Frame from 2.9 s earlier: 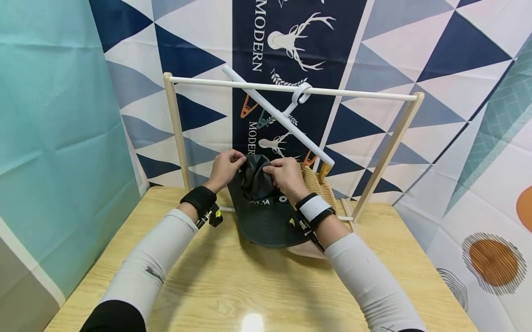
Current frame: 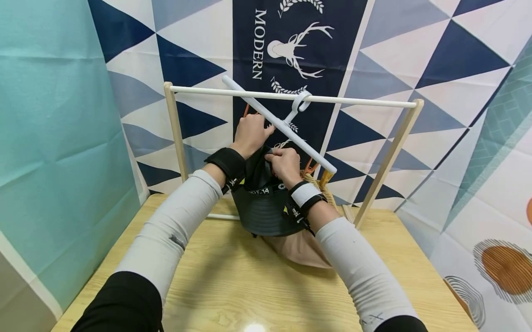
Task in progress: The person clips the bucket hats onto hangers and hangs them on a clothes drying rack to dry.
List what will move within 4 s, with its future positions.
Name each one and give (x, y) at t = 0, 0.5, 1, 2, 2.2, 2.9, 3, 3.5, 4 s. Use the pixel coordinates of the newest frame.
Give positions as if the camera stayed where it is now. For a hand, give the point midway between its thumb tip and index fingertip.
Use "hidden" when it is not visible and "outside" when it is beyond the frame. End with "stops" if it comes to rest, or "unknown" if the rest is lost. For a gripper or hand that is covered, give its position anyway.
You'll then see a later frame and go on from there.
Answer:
left hand: (277, 128) (276, 130) (277, 130) (280, 135) (277, 138) stops
right hand: (273, 156) (270, 159) (276, 156) (275, 150) (277, 150) (283, 152) (285, 154) (290, 158) unknown

